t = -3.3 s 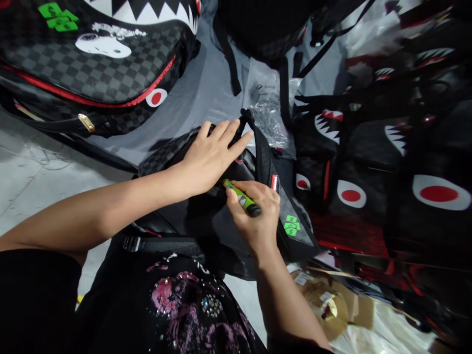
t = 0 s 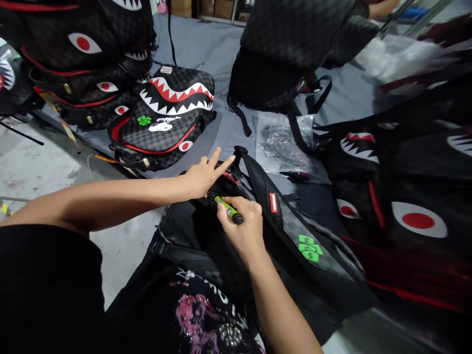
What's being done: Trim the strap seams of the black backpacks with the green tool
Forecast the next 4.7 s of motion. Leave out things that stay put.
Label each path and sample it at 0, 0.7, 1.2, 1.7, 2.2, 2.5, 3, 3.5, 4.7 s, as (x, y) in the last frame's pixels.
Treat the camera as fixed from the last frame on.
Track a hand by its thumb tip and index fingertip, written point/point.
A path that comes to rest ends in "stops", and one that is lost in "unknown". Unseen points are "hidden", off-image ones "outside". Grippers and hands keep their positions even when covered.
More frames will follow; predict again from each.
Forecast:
green pen-shaped trimming tool: (229, 210) (227, 207) (224, 203) (223, 203) (220, 202) (219, 200) (218, 201) (220, 201) (240, 204)
black checkered shark backpack: (254, 241) (251, 235) (245, 231) (243, 229) (240, 226) (238, 225) (238, 225) (238, 225) (242, 229)
left hand: (201, 194)/(231, 158) (199, 184)/(231, 159) (198, 185)/(223, 154) stops
right hand: (219, 205)/(219, 203) (215, 204)/(216, 198) (213, 199)/(211, 194) (213, 199)/(212, 193) (213, 199)/(212, 194) (211, 198)/(209, 193) (211, 198)/(209, 194) (211, 198)/(209, 193) (238, 198)/(233, 191)

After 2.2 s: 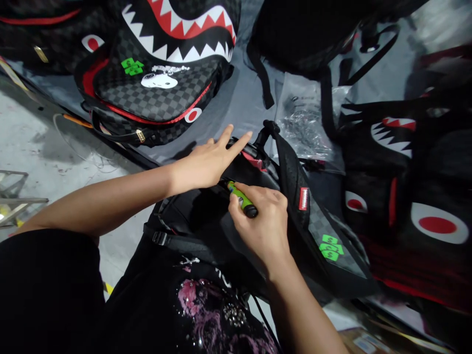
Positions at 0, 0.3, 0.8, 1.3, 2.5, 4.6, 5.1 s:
green pen-shaped trimming tool: (242, 199) (241, 197) (240, 197) (243, 198) (277, 209) hidden hidden
black checkered shark backpack: (262, 226) (260, 225) (259, 225) (260, 225) (263, 229) (215, 195) (210, 203)
left hand: (212, 168)/(250, 132) (212, 168)/(249, 133) (212, 169)/(248, 133) (212, 169)/(248, 134) (215, 169)/(247, 132) (278, 179)/(298, 165) (270, 217)/(278, 166)
right hand: (234, 195)/(231, 186) (231, 194)/(227, 185) (231, 194)/(227, 186) (231, 193)/(227, 185) (276, 202)/(267, 190) unknown

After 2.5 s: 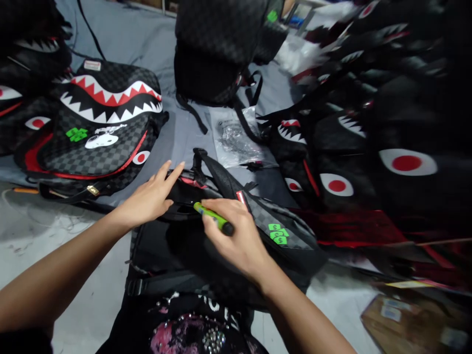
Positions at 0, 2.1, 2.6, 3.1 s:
black checkered shark backpack: (221, 238) (171, 222) (162, 232) (169, 250)
left hand: (169, 198)/(183, 162) (205, 195)/(216, 180) (203, 229)/(194, 187) (173, 221)/(178, 204)

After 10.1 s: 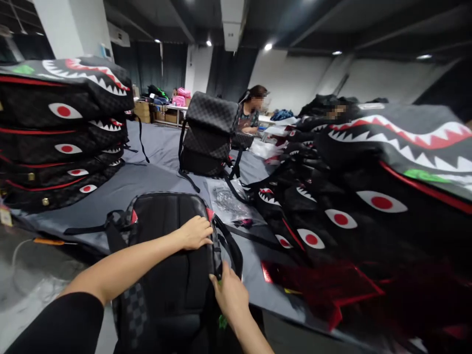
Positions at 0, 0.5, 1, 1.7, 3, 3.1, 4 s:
green pen-shaped trimming tool: hidden hidden hidden (236, 258) (232, 253) stops
black checkered shark backpack: (171, 270) (181, 258) (187, 272) (171, 251) (170, 242) (170, 241) (173, 239)
left hand: (213, 244)/(207, 233) (203, 218)/(195, 212) (216, 231)/(207, 231) (214, 239)/(205, 239) stops

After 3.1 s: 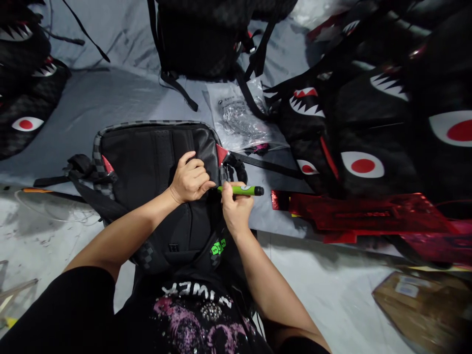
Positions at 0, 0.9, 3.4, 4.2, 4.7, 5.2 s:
green pen-shaped trimming tool: (243, 190) (241, 193) hidden hidden (240, 242) (241, 228)
black checkered shark backpack: (159, 192) (162, 189) (196, 208) (196, 217) (228, 248) (229, 245)
left hand: (214, 185)/(204, 183) (214, 184)/(205, 184) (224, 163)/(215, 156) (206, 187)/(219, 146) (201, 197)/(221, 148) (206, 190)/(219, 150)

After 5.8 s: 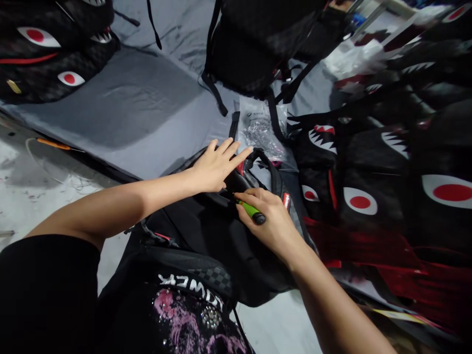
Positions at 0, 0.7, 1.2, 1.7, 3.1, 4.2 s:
green pen-shaped trimming tool: (251, 211) (257, 208) (248, 204) (248, 204) (250, 208) (245, 203)
black checkered shark backpack: (221, 228) (223, 225) (223, 223) (222, 223) (221, 221) (218, 219)
left hand: (225, 184)/(251, 147) (230, 185)/(267, 152) (230, 185)/(264, 152) (227, 181)/(261, 153) stops
right hand: (238, 203)/(232, 196) (244, 205)/(241, 197) (238, 201)/(236, 194) (235, 198)/(234, 193) (236, 199)/(238, 198) (232, 191)/(232, 194)

